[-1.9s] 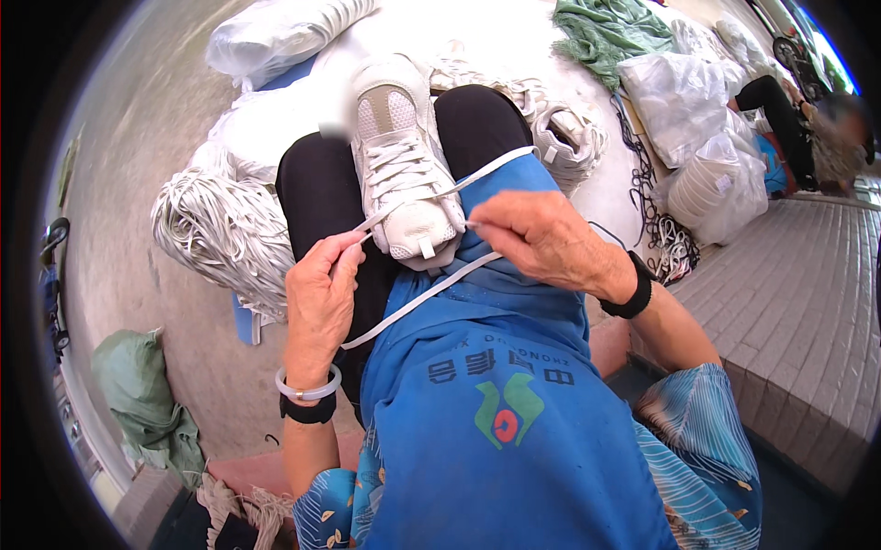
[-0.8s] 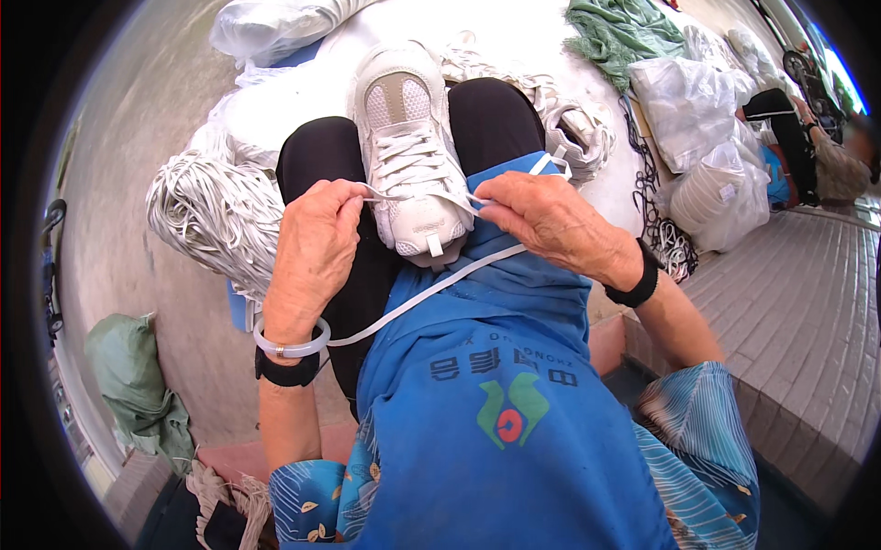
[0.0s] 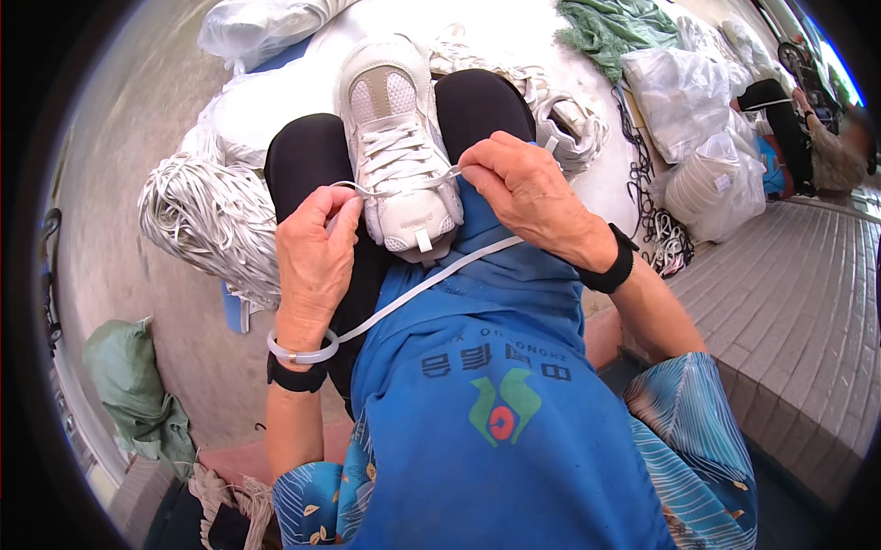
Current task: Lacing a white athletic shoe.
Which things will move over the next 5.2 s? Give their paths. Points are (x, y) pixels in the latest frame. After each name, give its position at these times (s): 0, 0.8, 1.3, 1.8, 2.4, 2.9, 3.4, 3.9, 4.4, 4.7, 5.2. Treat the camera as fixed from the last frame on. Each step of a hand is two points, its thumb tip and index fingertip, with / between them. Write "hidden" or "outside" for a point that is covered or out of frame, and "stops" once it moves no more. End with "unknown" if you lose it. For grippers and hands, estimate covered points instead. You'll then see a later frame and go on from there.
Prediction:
flat white shoelace: (402, 176) (400, 177) (396, 175) (397, 167) (399, 167) (385, 189) (404, 179) stops
left hand: (356, 203)/(354, 204) (369, 226)/(347, 198) (350, 215)/(349, 184) (358, 207)/(366, 186) (377, 221)/(374, 213) (513, 405)/(532, 403) (416, 274)/(426, 268) (417, 288)/(427, 307) (534, 430)/(525, 437) (365, 212)/(358, 206) (364, 194)/(359, 182)
right hand: (470, 172)/(468, 167) (450, 169)/(459, 173) (445, 189)/(455, 166) (449, 198)/(454, 178) (452, 202)/(443, 184) (442, 292)/(443, 291) (462, 401)/(465, 399) (439, 380)/(429, 368) (418, 249)/(392, 270) (420, 265)/(408, 287) (411, 270)/(402, 296)

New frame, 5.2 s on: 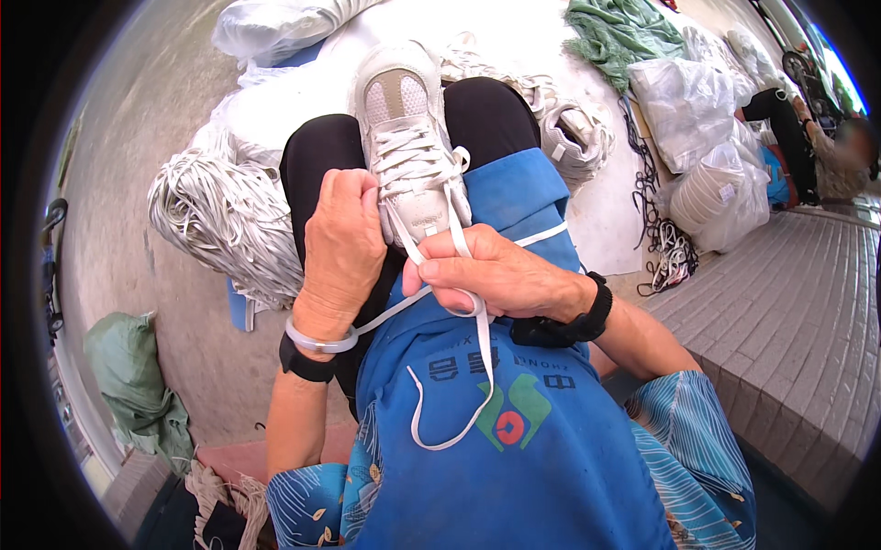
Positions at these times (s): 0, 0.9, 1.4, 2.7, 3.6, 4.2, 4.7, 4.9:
left hand: (376, 192)/(372, 181) (372, 195)/(366, 195) (415, 263)/(421, 279) (115, 371)/(117, 371) (360, 228)/(364, 230) (358, 222)/(354, 227) (361, 213)/(355, 225) (359, 206)/(353, 217)
right hand: (421, 266)/(411, 292) (420, 327)/(427, 351) (421, 390)/(428, 372) (570, 127)/(562, 141) (527, 180)/(523, 172) (516, 214)/(517, 212) (492, 201)/(493, 194) (476, 190)/(478, 185)

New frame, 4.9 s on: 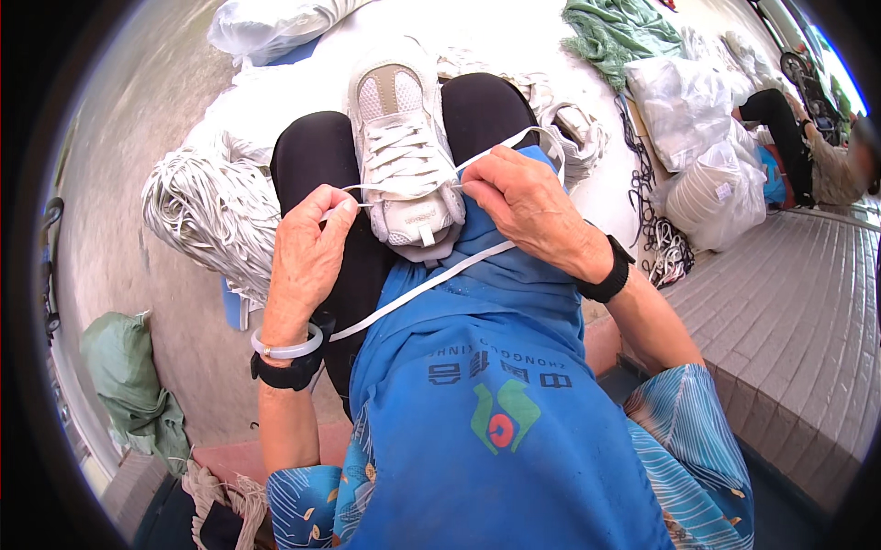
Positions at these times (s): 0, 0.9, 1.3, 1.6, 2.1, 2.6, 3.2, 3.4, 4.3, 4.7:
left hand: (352, 205)/(347, 216) (364, 218)/(346, 205) (373, 227)/(357, 206) (353, 206)/(356, 184) (373, 207)/(381, 194) (388, 250)/(387, 241) (458, 454)/(457, 436) (517, 490)/(508, 472) (417, 269)/(441, 297) (469, 326)/(469, 357)
right hand: (471, 188)/(473, 184) (454, 188)/(454, 175) (454, 219)/(470, 193) (459, 198)/(460, 182) (457, 209)/(446, 189) (445, 215)/(439, 202) (486, 419)/(478, 408) (556, 445)/(539, 424) (472, 310)/(468, 304) (420, 262)/(402, 274)

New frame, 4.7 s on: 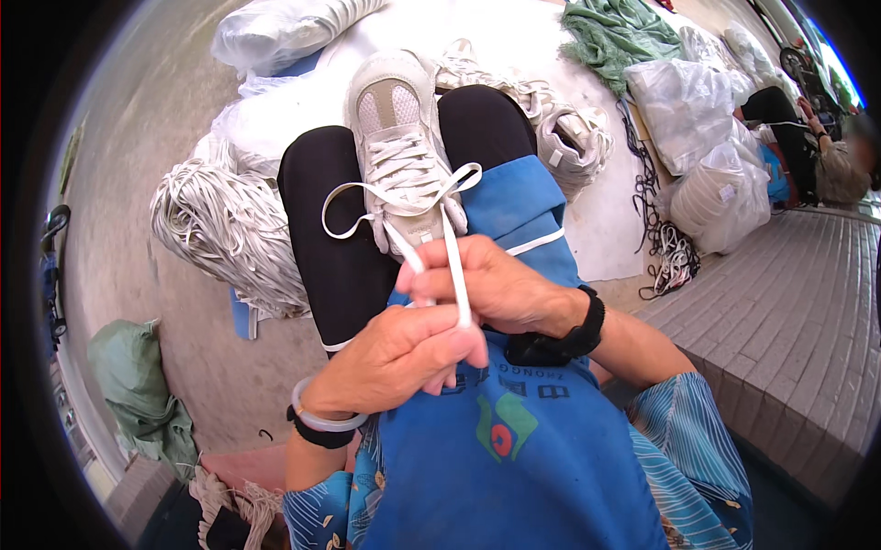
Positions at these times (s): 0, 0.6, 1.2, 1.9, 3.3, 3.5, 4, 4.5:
left hand: (466, 334)/(468, 365) (282, 272)/(299, 296) (338, 273)/(346, 279) (423, 273)/(426, 267) (369, 187)/(363, 176) (366, 212)/(359, 216) (347, 250)/(356, 270) (429, 236)/(437, 233)
right hand: (419, 272)/(402, 285) (514, 201)/(512, 199) (523, 245)/(507, 240) (486, 233)/(482, 215) (464, 196)/(459, 181) (473, 183)/(470, 174) (513, 212)/(500, 200) (533, 262)/(521, 255)

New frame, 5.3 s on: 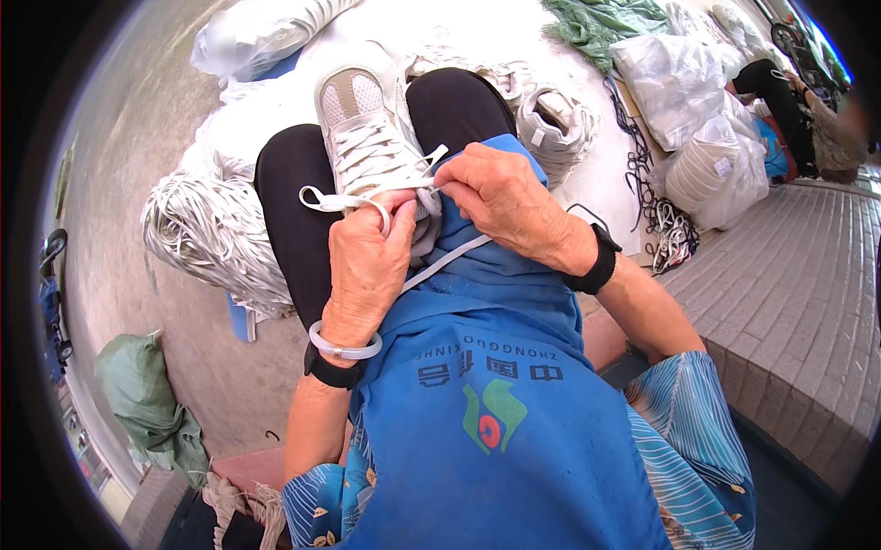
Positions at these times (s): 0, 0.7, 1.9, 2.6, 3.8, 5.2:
flat white shoelace: (384, 181) (374, 181) (366, 177) (371, 182) (374, 175) (380, 180)
left hand: (409, 204)/(411, 196) (415, 203)/(413, 194) (318, 226)/(339, 231) (315, 224)/(324, 218) (343, 213)/(328, 209) (434, 268)/(418, 247)
right hand: (450, 185)/(444, 182) (437, 196)/(434, 182) (414, 205)/(392, 181) (394, 226)/(378, 208) (376, 225)/(374, 211) (421, 127)/(433, 94)

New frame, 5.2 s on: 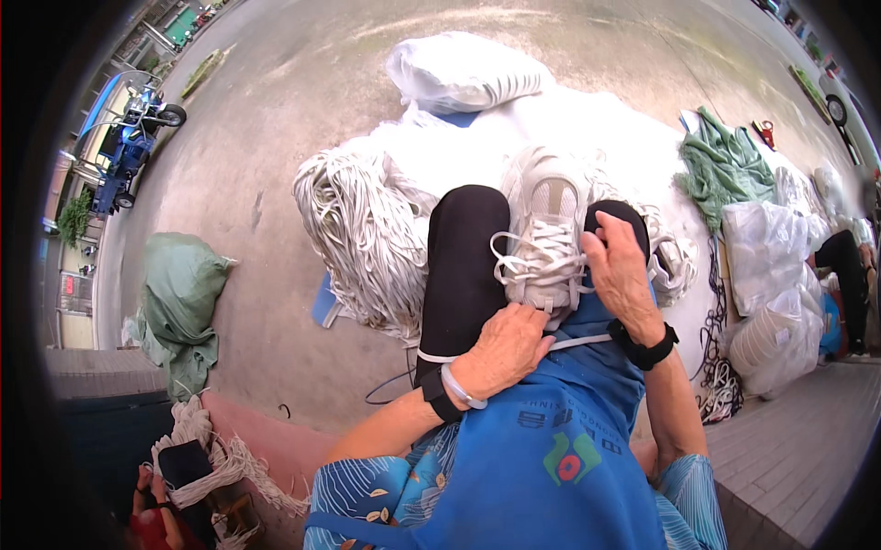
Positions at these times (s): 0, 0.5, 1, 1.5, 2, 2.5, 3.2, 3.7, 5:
white athletic shoe upper: (548, 239) (542, 236) (510, 225) (485, 229) (458, 187) (525, 223) hidden hidden hidden
flat white shoelace: (541, 261) (522, 257) (480, 206) (457, 202) (437, 144) (520, 179) hidden hidden hidden
white athletic shoe upper: hidden hidden (556, 224) (550, 220) (577, 298) (670, 227) (546, 242) (538, 225) (542, 249)
left hand: (549, 342)/(544, 322) (540, 342)/(531, 312) (505, 299)/(501, 268) (459, 301)/(458, 257) (443, 213)/(446, 182) (526, 293)/(511, 278) (509, 283)/(481, 226) (504, 283)/(515, 232) (542, 341)/(551, 326)
right hand: (586, 238)/(600, 217) (556, 215)/(577, 206) (558, 209)/(548, 207) (538, 289)/(562, 241) (631, 286)/(611, 263) (660, 293)/(660, 263) (588, 298)/(603, 250) (558, 293)/(571, 247) (581, 346)/(582, 338)

